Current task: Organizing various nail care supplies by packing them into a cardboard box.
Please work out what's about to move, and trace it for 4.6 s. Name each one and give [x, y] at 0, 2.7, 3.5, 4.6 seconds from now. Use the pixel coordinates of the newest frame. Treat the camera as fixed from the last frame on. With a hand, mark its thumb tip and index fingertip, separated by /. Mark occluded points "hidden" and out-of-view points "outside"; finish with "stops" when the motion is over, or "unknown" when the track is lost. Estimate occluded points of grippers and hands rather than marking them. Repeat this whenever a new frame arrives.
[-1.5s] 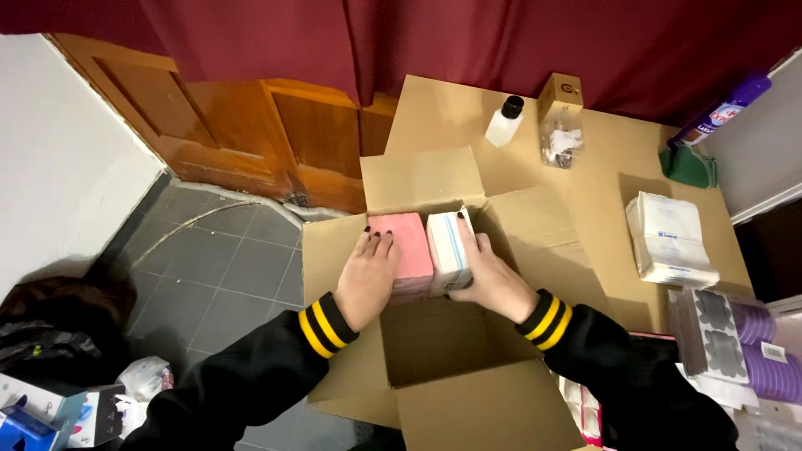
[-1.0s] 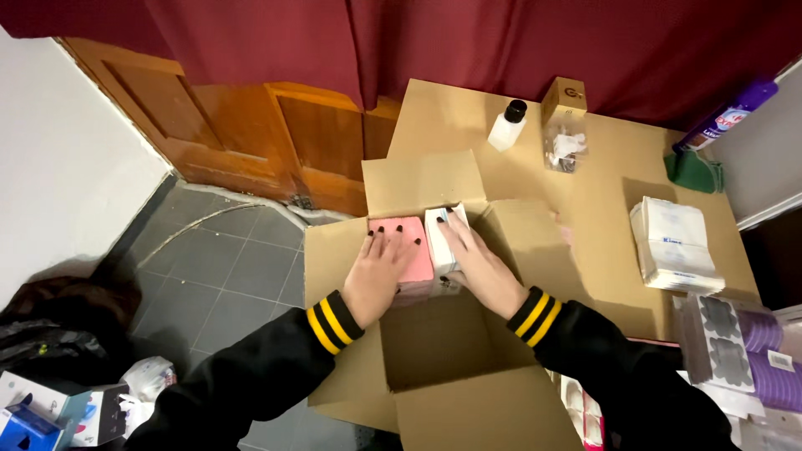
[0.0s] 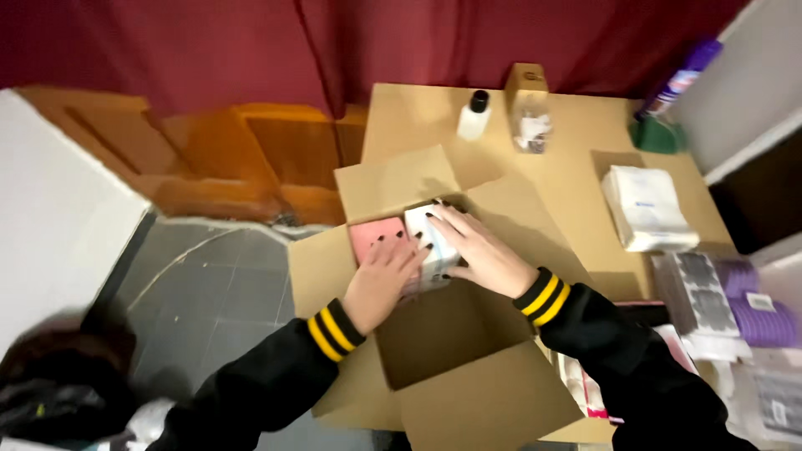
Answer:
bundle of white paper pouches: [649, 208] [661, 189] [464, 264] [431, 352]
left hand: [399, 289]/[428, 250] [361, 386]/[371, 363] [395, 391]/[368, 346] [395, 380]/[398, 344]
right hand: [452, 274]/[431, 220] [696, 199]/[688, 178] [514, 274]/[502, 236] [459, 349]/[439, 333]

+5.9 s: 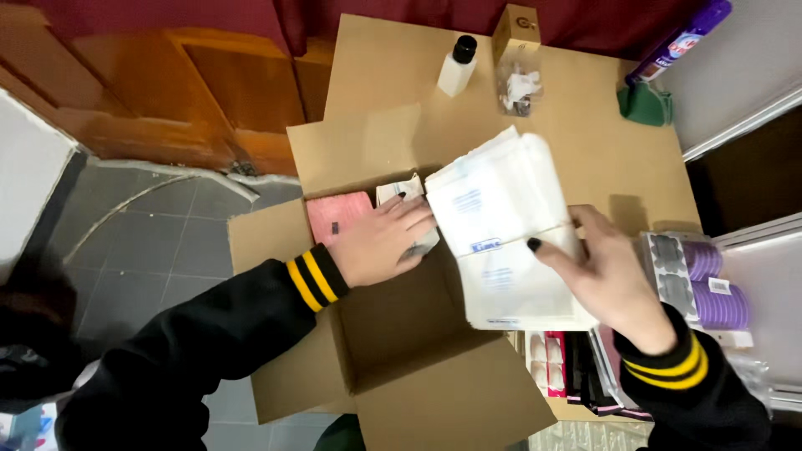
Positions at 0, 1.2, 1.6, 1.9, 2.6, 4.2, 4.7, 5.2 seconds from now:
bundle of white paper pouches: [508, 234] [463, 238] [443, 233] [442, 236] [442, 238] [448, 230] stops
right hand: [540, 247]/[558, 220] [458, 255]/[488, 225] [446, 253]/[460, 209] [440, 259]/[443, 216] [459, 297]/[439, 276] [350, 393]/[354, 375] [294, 239]/[300, 243] [363, 116]/[364, 120]

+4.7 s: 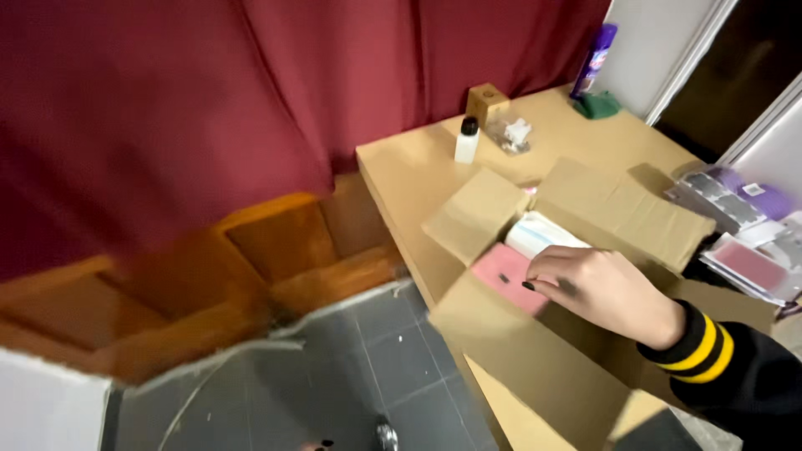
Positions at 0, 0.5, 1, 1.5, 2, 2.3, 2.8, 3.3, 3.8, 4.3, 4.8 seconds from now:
small brown box with logo: [487, 105] [487, 105] [487, 105] [489, 105] [494, 126] [492, 131] [497, 125] [501, 84] [489, 110] [503, 172] [530, 202]
clear plastic container: [511, 134] [511, 134] [511, 134] [511, 136] [515, 159] [513, 167] [523, 157] [538, 99] [575, 189] [626, 286] [598, 303]
right hand: [534, 284]/[537, 286] [490, 190]/[489, 194] [488, 131]/[498, 114] [508, 142]/[529, 124] [509, 169]/[535, 145] [505, 178]/[530, 151] [515, 163]/[539, 139] [529, 102]/[555, 68] [544, 202]/[600, 167] [580, 283]/[658, 283] [567, 309]/[640, 286]

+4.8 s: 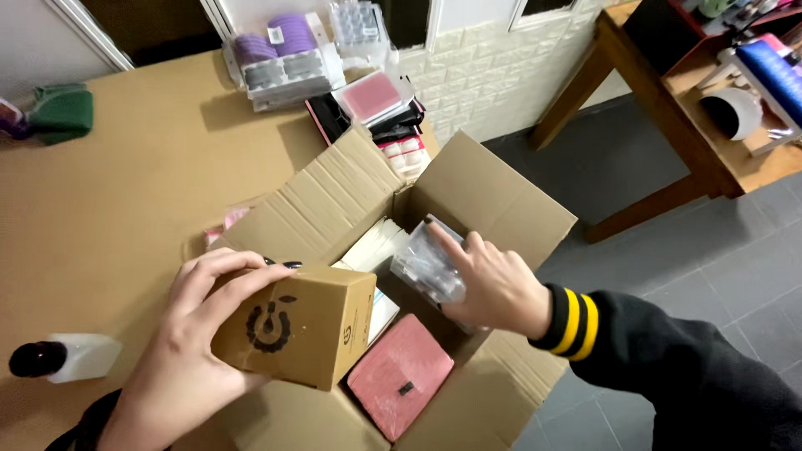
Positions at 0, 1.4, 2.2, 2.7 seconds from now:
small brown box with logo: [298, 324] [295, 309] [335, 284] [407, 269]
clear plastic container: [432, 263] [426, 276] [428, 281] [456, 264]
left hand: [276, 348]/[283, 273] [286, 327]/[292, 268] [326, 307]/[338, 246] [391, 281]/[415, 230]
right hand: [444, 303]/[431, 222] [436, 314]/[424, 246] [449, 316]/[429, 242] [474, 305]/[472, 282]

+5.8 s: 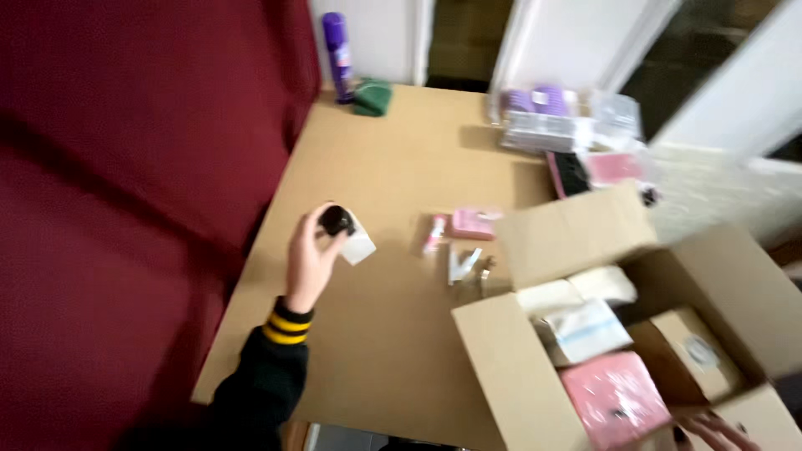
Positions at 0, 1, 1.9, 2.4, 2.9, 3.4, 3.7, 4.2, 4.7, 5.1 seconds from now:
white bottle with black cap: [346, 233] [725, 361] [681, 378] [659, 398] [647, 405] [644, 399] stops
silver nail tip clipper: [461, 266] [461, 266] [461, 266] [461, 266] [461, 266] [461, 266] [461, 266] [453, 261] [443, 267] [418, 276]
gold-tipped metal nail tool: [485, 274] [485, 274] [485, 274] [485, 274] [485, 274] [485, 274] [485, 274] [485, 274] [485, 274] [433, 305]
left hand: [345, 233]/[330, 204] [728, 376]/[771, 351] [677, 383]/[718, 373] [651, 409]/[686, 392] [653, 414]/[640, 407] [584, 366]/[599, 359] [476, 308]/[485, 293] [466, 292]/[471, 260] [445, 287]/[448, 284] [414, 299]/[414, 294]

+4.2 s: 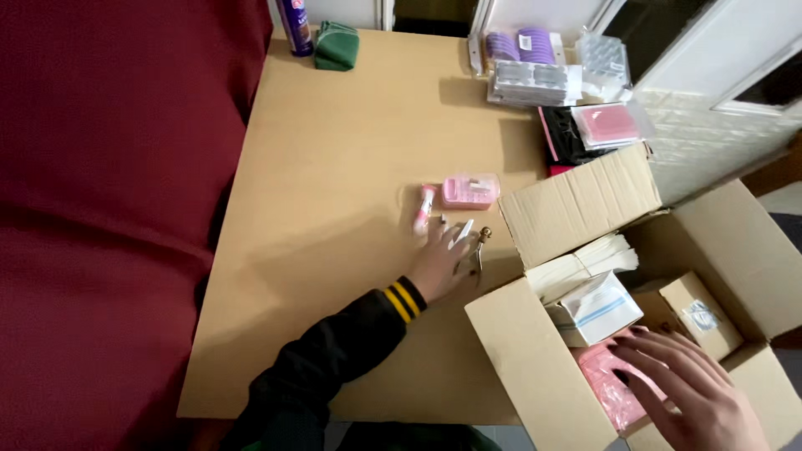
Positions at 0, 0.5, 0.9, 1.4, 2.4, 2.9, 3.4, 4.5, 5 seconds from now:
pink brush in clear packaging: [425, 208] [425, 208] [425, 208] [420, 205] [426, 192] [710, 300] [692, 344] [714, 344] [714, 344]
silver nail tip clipper: [454, 234] [442, 240] [416, 252] [418, 262] [391, 251] [394, 235] [572, 277] [697, 330] [713, 315]
gold-tipped metal nail tool: [480, 251] [480, 251] [437, 283] [429, 282] [390, 262] [358, 245] [509, 297] [611, 322] [579, 286]
left hand: [470, 266]/[473, 232] [446, 262]/[449, 257] [414, 277]/[413, 272] [417, 287]/[414, 278] [383, 265]/[385, 243] [368, 264]/[365, 255] [531, 289]/[548, 284] [657, 325]/[641, 335] [615, 278]/[624, 272]
right hand: [625, 380]/[614, 350] [479, 259]/[469, 254] [451, 247]/[443, 235] [425, 213]/[418, 214] [421, 188]/[413, 181] [712, 323]/[681, 275] [701, 363]/[686, 341] [740, 339]/[727, 321] [773, 330]/[766, 313]

